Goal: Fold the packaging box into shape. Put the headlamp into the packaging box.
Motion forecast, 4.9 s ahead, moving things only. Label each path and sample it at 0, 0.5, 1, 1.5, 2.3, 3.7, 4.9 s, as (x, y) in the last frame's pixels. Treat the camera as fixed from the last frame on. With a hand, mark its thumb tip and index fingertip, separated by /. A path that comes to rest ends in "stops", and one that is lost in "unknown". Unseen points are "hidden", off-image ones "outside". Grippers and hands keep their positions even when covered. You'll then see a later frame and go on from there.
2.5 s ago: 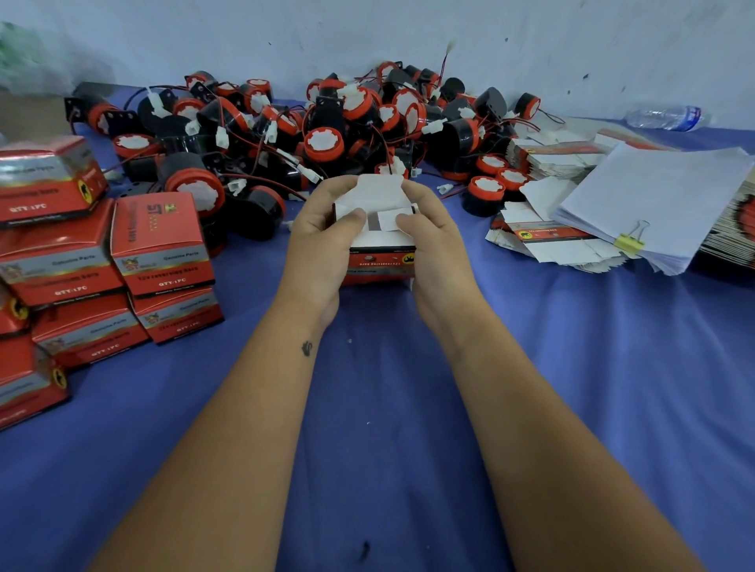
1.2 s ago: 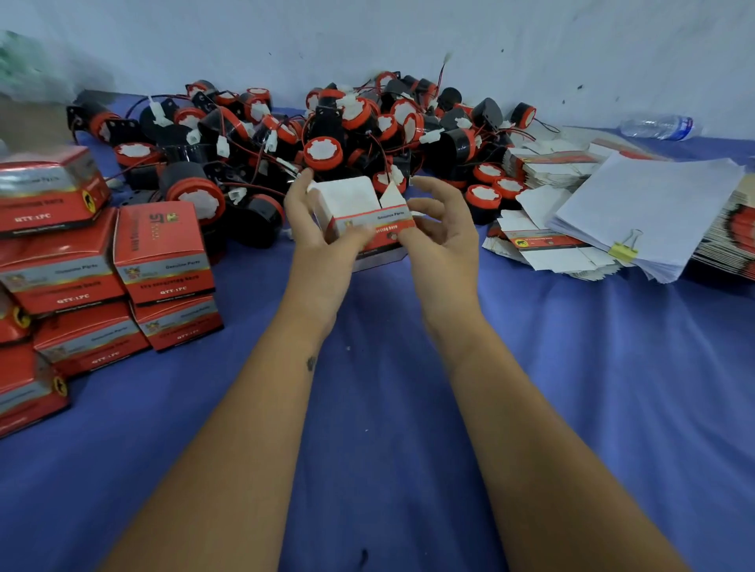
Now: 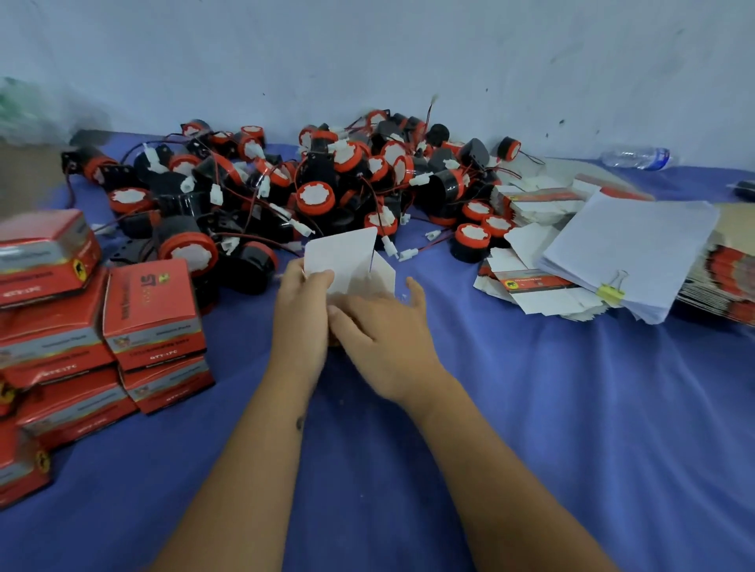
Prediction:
red cardboard packaging box: (349, 283) (351, 293) (350, 291) (347, 294) (357, 297) (366, 313) (354, 302)
red and black wired headlamp: (471, 241) (461, 233) (403, 272) (434, 268) (345, 288) (349, 316) (336, 307)
left hand: (326, 274)/(336, 262) (326, 270)/(339, 274) (314, 258)/(329, 262) (334, 301)/(319, 259) (328, 268)/(336, 253) (380, 342)/(357, 265) (349, 294)/(336, 276)
right hand: (335, 299)/(324, 329) (452, 250)/(470, 235) (388, 285)/(409, 251) (398, 275)/(456, 239) (343, 298)/(356, 278) (409, 270)/(410, 256) (394, 258)/(381, 245)

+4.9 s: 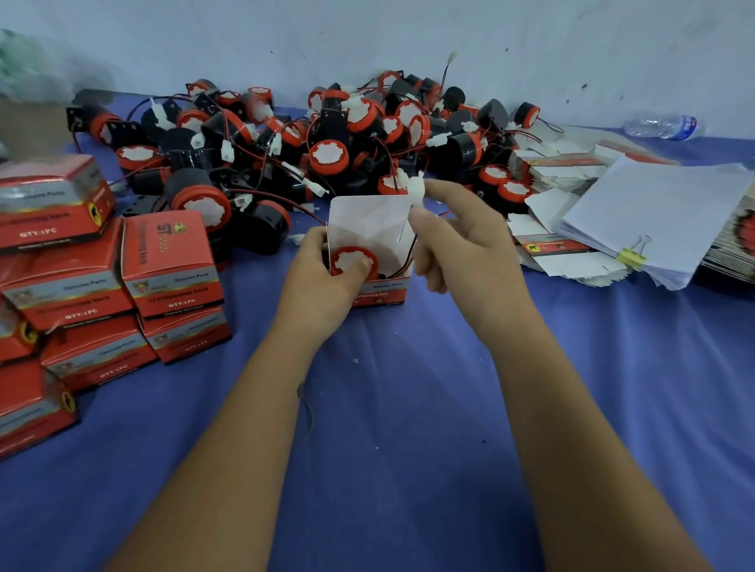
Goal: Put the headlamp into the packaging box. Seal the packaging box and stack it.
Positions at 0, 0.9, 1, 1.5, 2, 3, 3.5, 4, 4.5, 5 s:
red cardboard packaging box: (370, 262) (371, 262) (373, 262) (371, 263) (369, 259) (365, 260) (367, 261) (367, 263) (363, 264) (364, 276)
left hand: (366, 253)/(352, 234) (365, 253)/(352, 234) (364, 254)/(355, 236) (369, 255)/(359, 237) (362, 251)/(356, 234) (373, 240)/(352, 238) (369, 244)/(348, 236) (364, 246)/(350, 233) (305, 234)/(329, 220) (341, 257)/(350, 236)
right hand: (416, 210)/(402, 197) (391, 249)/(394, 251) (390, 240)/(391, 239) (375, 227)/(371, 227) (398, 252)/(389, 261) (381, 254)/(383, 251) (406, 242)/(399, 242) (384, 247)/(377, 243) (379, 251)/(367, 245) (382, 252)/(383, 228)

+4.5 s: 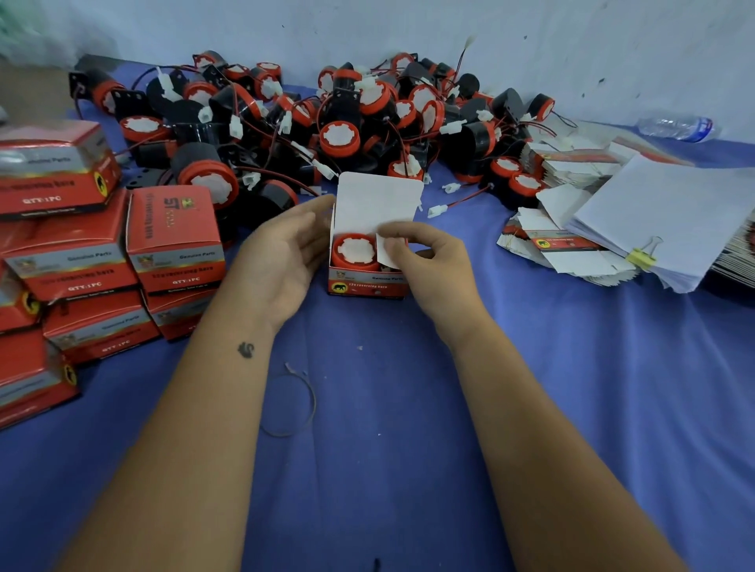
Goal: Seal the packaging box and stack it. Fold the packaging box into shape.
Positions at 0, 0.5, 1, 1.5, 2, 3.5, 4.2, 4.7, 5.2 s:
red cardboard packaging box: (370, 250) (372, 263) (379, 271) (371, 266) (368, 266) (368, 255) (368, 252) (263, 254) (263, 254)
red cardboard packaging box: (552, 242) (552, 242) (552, 242) (552, 242) (552, 242) (552, 242) (552, 242) (534, 238) (416, 211)
left hand: (313, 216)/(338, 203) (349, 242)/(359, 221) (319, 263)/(364, 246) (346, 246)/(367, 240) (355, 280)/(363, 238) (354, 267)/(354, 245) (340, 265)/(347, 245) (421, 310)/(447, 297) (397, 276)/(381, 203)
right hand: (388, 238)/(376, 231) (391, 239)/(393, 214) (410, 254)/(383, 242) (371, 283)/(372, 236) (371, 283)/(373, 235) (393, 255)/(394, 253) (386, 281)/(371, 253) (540, 273)/(548, 240) (425, 221)/(424, 208)

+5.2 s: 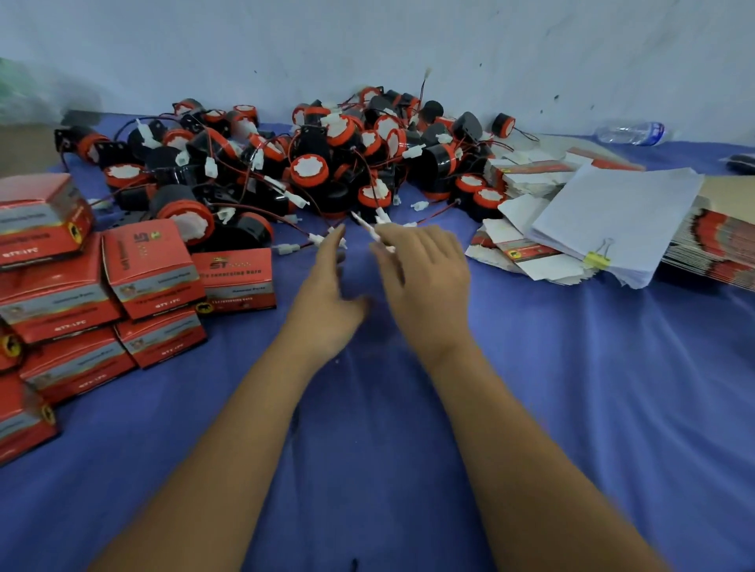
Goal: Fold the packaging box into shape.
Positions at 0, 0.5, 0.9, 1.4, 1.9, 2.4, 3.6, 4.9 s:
red cardboard packaging box: (375, 232) (379, 244) (361, 245) (333, 256) (399, 266) (360, 250) (374, 270) (378, 271)
left hand: (368, 293)/(348, 227) (343, 262)/(332, 226) (378, 252)/(341, 207) (330, 244)/(328, 218) (387, 275)/(386, 216) (353, 221)/(341, 208) (350, 247)/(357, 203) (353, 238)/(356, 216)
right hand: (386, 241)/(383, 228) (381, 275)/(373, 249) (389, 246)/(375, 249) (357, 261)/(367, 250) (435, 239)/(435, 271) (390, 236)/(387, 210) (390, 242)/(371, 219) (390, 264)/(385, 232)

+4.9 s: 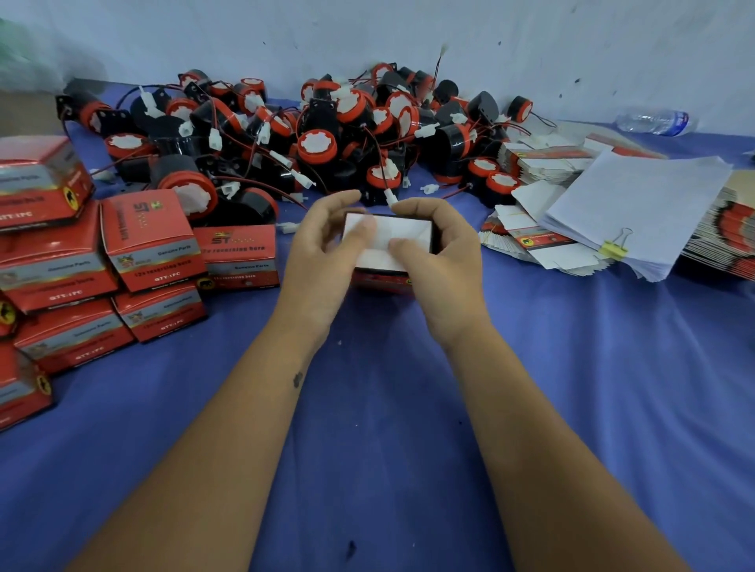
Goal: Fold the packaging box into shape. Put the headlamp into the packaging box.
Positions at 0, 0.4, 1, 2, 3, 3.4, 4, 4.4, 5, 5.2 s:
red cardboard packaging box: (387, 250) (370, 256) (340, 203) (351, 221) (360, 228) (357, 227) (366, 228) (370, 233) stops
red and black wired headlamp: (316, 146) (316, 146) (316, 146) (389, 213) (356, 238) (347, 235) (353, 233) (360, 237) hidden hidden
left hand: (361, 215)/(366, 192) (353, 212)/(375, 211) (349, 234)/(365, 223) (360, 249)/(350, 179) (351, 237)/(362, 198) (330, 232)/(351, 204) (337, 248)/(371, 233) (338, 244)/(369, 233) (351, 232)/(345, 200) (351, 234)/(344, 201)
right hand: (399, 244)/(395, 210) (392, 220)/(366, 206) (342, 164)/(332, 113) (369, 193)/(386, 187) (371, 237)/(370, 242) (431, 216)/(433, 217) (389, 212)/(383, 214) (390, 238)/(389, 245) (385, 234)/(394, 257) (385, 225)/(391, 243)

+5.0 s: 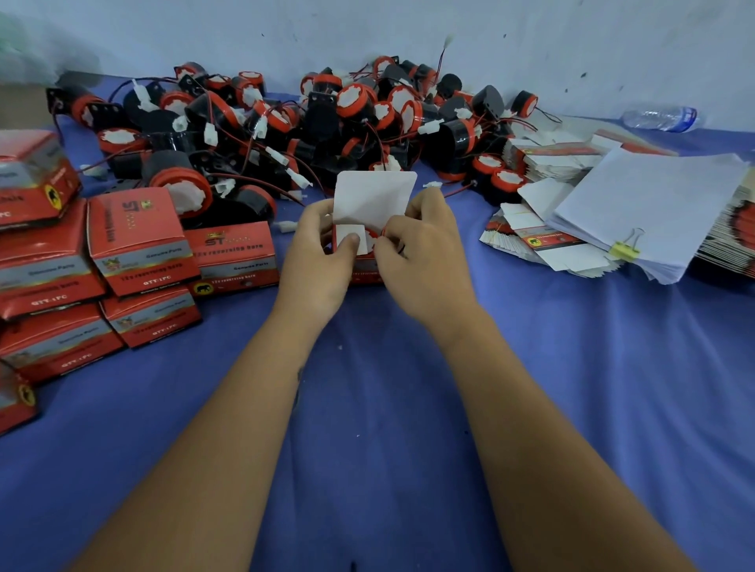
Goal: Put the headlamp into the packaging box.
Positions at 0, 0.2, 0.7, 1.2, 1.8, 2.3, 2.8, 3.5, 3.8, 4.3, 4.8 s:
red cardboard packaging box: (368, 233) (367, 234) (369, 240) (368, 253) (362, 254) (365, 259) (373, 249) (372, 247) (376, 244) (381, 247) (355, 252)
left hand: (352, 232)/(346, 198) (352, 234)/(345, 199) (351, 236)/(347, 199) (351, 244)/(359, 241) (356, 260)/(360, 225) (355, 241)/(364, 218) (354, 266)/(361, 227) (360, 262)/(362, 250) (352, 255)/(354, 261) (368, 272)/(369, 210) unknown
right hand: (387, 234)/(397, 258) (387, 225)/(394, 244) (384, 240)/(378, 254) (385, 250)/(374, 226) (378, 258)/(374, 227) (380, 240)/(376, 222) (389, 248)/(392, 237) (392, 254)/(387, 246) (388, 259)/(390, 263) (396, 251)/(400, 215) unknown

